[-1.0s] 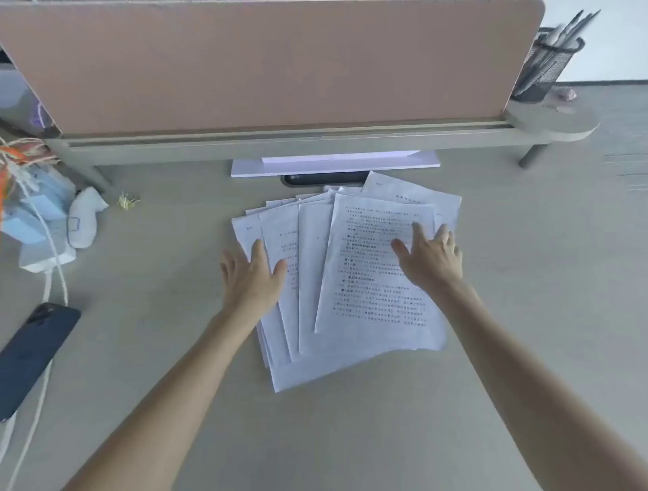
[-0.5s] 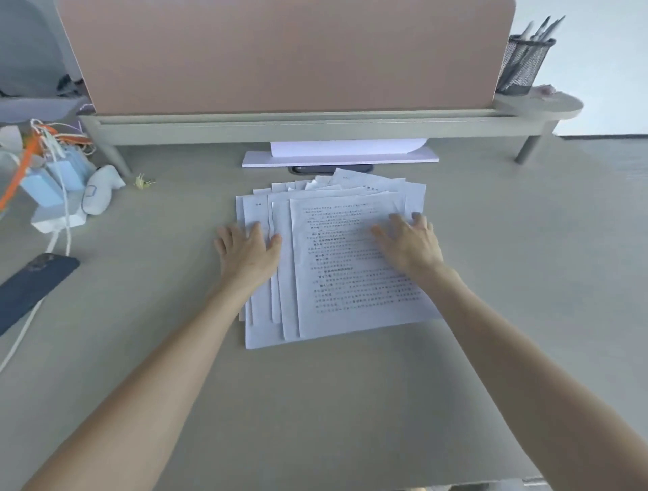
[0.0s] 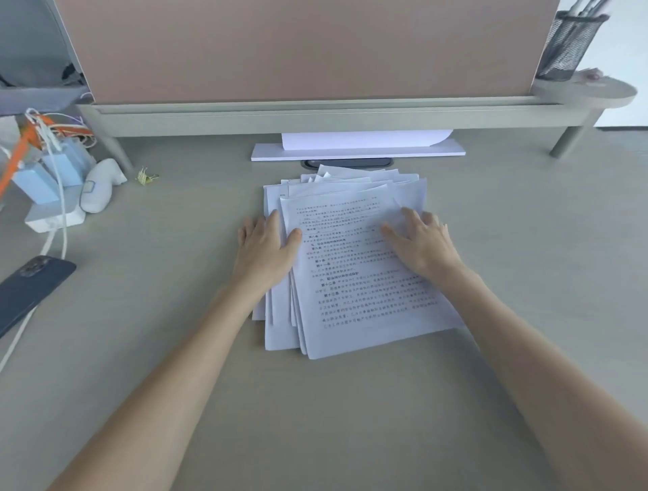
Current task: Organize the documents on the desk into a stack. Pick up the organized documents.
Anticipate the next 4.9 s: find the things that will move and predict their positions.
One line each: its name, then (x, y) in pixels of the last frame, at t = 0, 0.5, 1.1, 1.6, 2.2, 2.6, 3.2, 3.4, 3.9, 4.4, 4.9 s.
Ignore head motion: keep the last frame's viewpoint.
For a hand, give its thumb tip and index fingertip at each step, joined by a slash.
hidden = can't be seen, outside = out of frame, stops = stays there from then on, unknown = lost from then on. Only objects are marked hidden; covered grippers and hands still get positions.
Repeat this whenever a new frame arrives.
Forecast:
stack of printed white documents: (352, 261) (347, 260) (348, 256) (334, 127) (333, 150) (337, 146) (338, 168) (338, 163) (339, 158) (339, 152) (346, 160)
left hand: (295, 230)/(280, 240) (293, 231)/(265, 198) (307, 226)/(302, 206) (283, 134)/(274, 109) (288, 123)/(284, 100) (293, 121)/(292, 100) (295, 176)/(293, 155) (304, 188)/(294, 172) (309, 196)/(301, 188) (311, 181)/(294, 174) (311, 195)/(310, 199)
right hand: (385, 226)/(401, 215) (392, 210)/(408, 194) (398, 219)/(418, 196) (420, 116)/(440, 89) (428, 43)/(436, 28) (432, 50)/outside (406, 112)/(422, 83) (394, 168)/(398, 131) (393, 166)/(396, 138) (398, 144)/(401, 139) (391, 184)/(392, 163)

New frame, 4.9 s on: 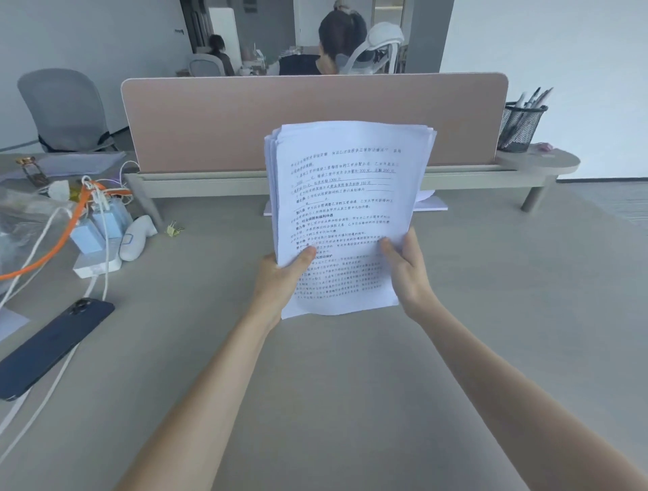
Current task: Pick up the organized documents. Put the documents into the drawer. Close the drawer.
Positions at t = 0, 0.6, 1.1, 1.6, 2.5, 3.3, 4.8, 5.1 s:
stack of printed white documents: (344, 220) (342, 204) (554, 371) hidden outside outside outside outside
left hand: (316, 247)/(316, 249) (320, 241)/(318, 236) (461, 342)/(479, 342) outside outside outside outside outside
right hand: (381, 237)/(380, 222) (392, 237)/(387, 230) (609, 376)/(594, 346) outside outside outside outside outside

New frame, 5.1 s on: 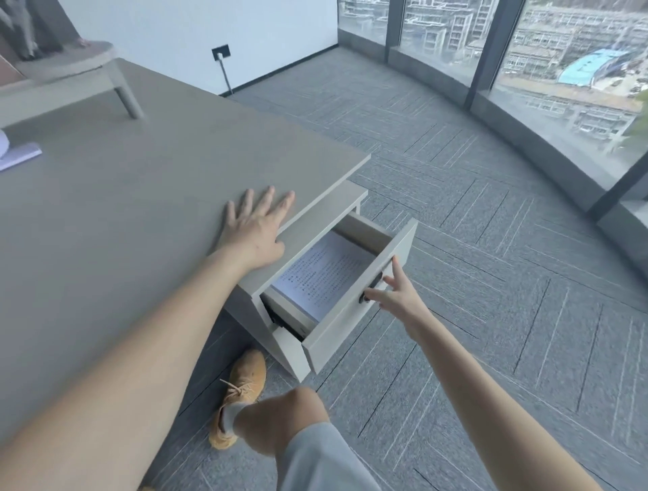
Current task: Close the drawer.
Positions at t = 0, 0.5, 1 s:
gray drawer with black lock: (332, 285) (314, 263) (313, 258)
right hand: (363, 290)/(393, 254) (313, 260)/(345, 229) (307, 257)/(342, 227)

